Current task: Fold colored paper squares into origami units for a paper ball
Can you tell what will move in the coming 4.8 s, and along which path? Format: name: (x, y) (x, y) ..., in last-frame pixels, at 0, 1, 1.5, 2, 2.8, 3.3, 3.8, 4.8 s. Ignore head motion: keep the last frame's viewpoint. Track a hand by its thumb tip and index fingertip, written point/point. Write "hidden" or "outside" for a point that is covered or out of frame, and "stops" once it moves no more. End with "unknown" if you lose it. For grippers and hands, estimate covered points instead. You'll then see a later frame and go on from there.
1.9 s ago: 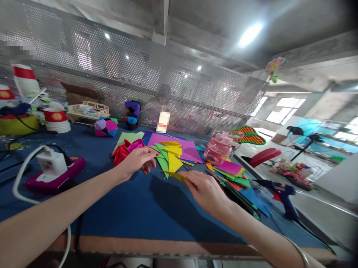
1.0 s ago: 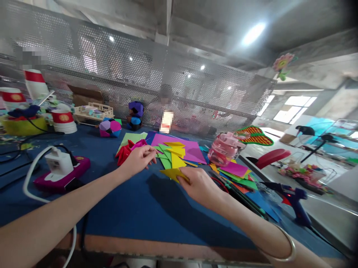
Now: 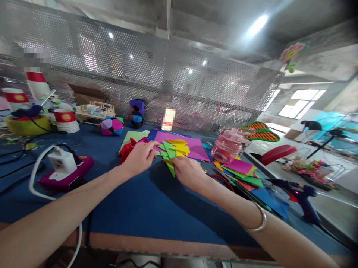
yellow folded paper: (169, 161) (163, 157) (178, 159) (191, 154) (190, 154) (190, 154) (187, 159) (180, 169)
right hand: (176, 166)/(173, 167) (173, 160)/(168, 161) (186, 161)/(186, 165) (198, 159)/(199, 164) (193, 162)/(194, 155) (193, 163)/(193, 156) unknown

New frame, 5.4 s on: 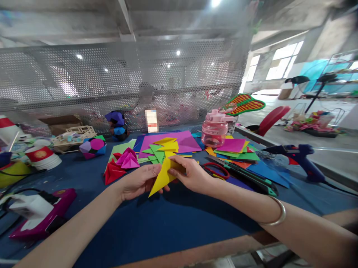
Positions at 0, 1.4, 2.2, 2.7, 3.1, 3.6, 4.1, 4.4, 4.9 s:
yellow folded paper: (162, 177) (160, 169) (159, 160) (158, 164) (157, 164) (163, 163) (158, 178) (157, 183) (159, 173)
left hand: (164, 166)/(171, 172) (159, 162)/(165, 163) (154, 158)/(159, 150) (157, 161)/(160, 154) (159, 164)/(160, 155) (162, 166)/(163, 165) (159, 168)/(160, 166) (161, 171)/(162, 165) (161, 165)/(158, 162)
right hand: (170, 170)/(165, 162) (175, 170)/(165, 173) (180, 171)/(164, 163) (174, 170)/(164, 168) (171, 169)/(166, 168) (169, 170)/(173, 170) (179, 172)/(166, 177) (168, 188)/(162, 183) (168, 175)/(168, 176)

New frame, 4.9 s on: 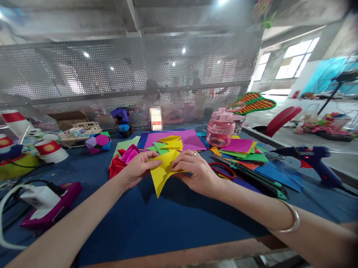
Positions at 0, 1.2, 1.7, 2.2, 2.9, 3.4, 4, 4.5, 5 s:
yellow folded paper: (163, 170) (169, 162) (172, 157) (167, 153) (170, 158) (170, 158) (170, 160) (170, 163) (169, 165)
left hand: (166, 163)/(163, 159) (168, 166)/(174, 163) (174, 166)/(166, 145) (166, 159)/(164, 159) (168, 159)/(160, 160) (167, 159)/(158, 161) (168, 160)/(165, 156) (169, 162)/(166, 159) (175, 172)/(172, 173)
right hand: (173, 173)/(173, 174) (175, 161)/(182, 165) (178, 157)/(178, 152) (177, 155)/(180, 158) (177, 157)/(190, 160) (178, 156)/(192, 160) (178, 155)/(185, 148) (177, 156)/(185, 159) (175, 159)/(185, 161)

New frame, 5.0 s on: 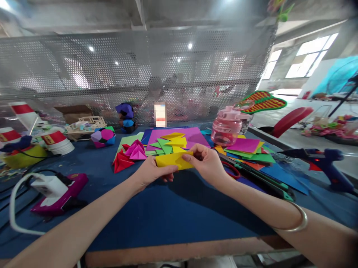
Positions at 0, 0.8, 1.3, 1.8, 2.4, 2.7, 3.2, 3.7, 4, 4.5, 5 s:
yellow folded paper: (174, 162) (174, 159) (174, 159) (173, 157) (170, 154) (170, 155) (170, 154) (169, 152) (170, 155) (175, 158) (176, 156)
left hand: (180, 169)/(177, 170) (179, 168)/(176, 167) (182, 170)/(173, 174) (178, 164)/(173, 169) (175, 161)/(170, 167) (175, 162)/(169, 169) (175, 162)/(170, 168) (170, 158)/(169, 163) (171, 160)/(171, 160) (178, 165)/(172, 169) (174, 163)/(170, 165)
right hand: (181, 156)/(190, 159) (177, 170)/(177, 157) (177, 168)/(179, 158) (178, 166)/(178, 157) (178, 165)/(176, 162) (177, 167)/(175, 159) (180, 164)/(176, 162) (181, 157)/(178, 163) (178, 164)/(179, 163) (176, 164)/(179, 165) (178, 161)/(179, 160)

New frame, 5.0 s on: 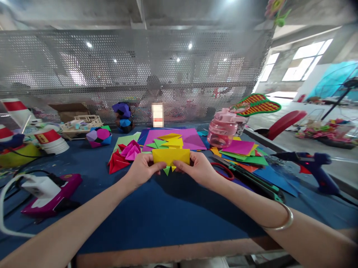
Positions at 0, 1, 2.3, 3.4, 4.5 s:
yellow folded paper: (171, 157) (175, 155) (170, 178) (162, 194) (157, 199)
scissors with red and yellow handles: (223, 170) (223, 170) (223, 170) (223, 170) (165, 176)
left hand: (169, 165)/(165, 166) (163, 159)/(163, 157) (164, 161)/(158, 167) (161, 197)/(166, 200) (157, 198)/(166, 190)
right hand: (173, 162)/(174, 161) (174, 160)/(177, 160) (174, 181)/(180, 184) (178, 185)/(188, 185) (157, 176)/(164, 189)

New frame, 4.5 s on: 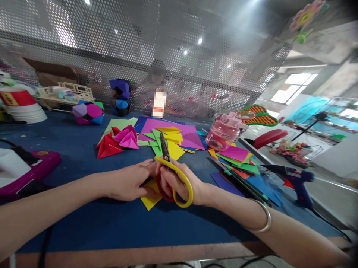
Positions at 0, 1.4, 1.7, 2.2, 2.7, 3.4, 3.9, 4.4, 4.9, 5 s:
yellow folded paper: (152, 194) (159, 189) (159, 189) (155, 191) (153, 194) (151, 195) stops
scissors with red and yellow handles: (171, 171) (184, 160) (183, 161) (178, 164) (167, 167) (163, 169) (159, 173) (164, 171) (168, 170) (160, 174)
left hand: (152, 192)/(162, 184) (156, 192)/(166, 156) (156, 192)/(166, 157) (156, 186)/(166, 159) (155, 184)/(160, 190) (155, 184)/(159, 187) (155, 183)/(161, 190) (155, 183)/(161, 183) unknown
right hand: (161, 169)/(165, 185) (175, 160)/(178, 170) (175, 163)/(176, 168) (171, 161)/(169, 168) (160, 166)/(159, 178) (157, 169)/(154, 180) (155, 171)/(153, 185) (158, 169)/(159, 180) (163, 167)/(163, 178) (153, 174)/(156, 186)

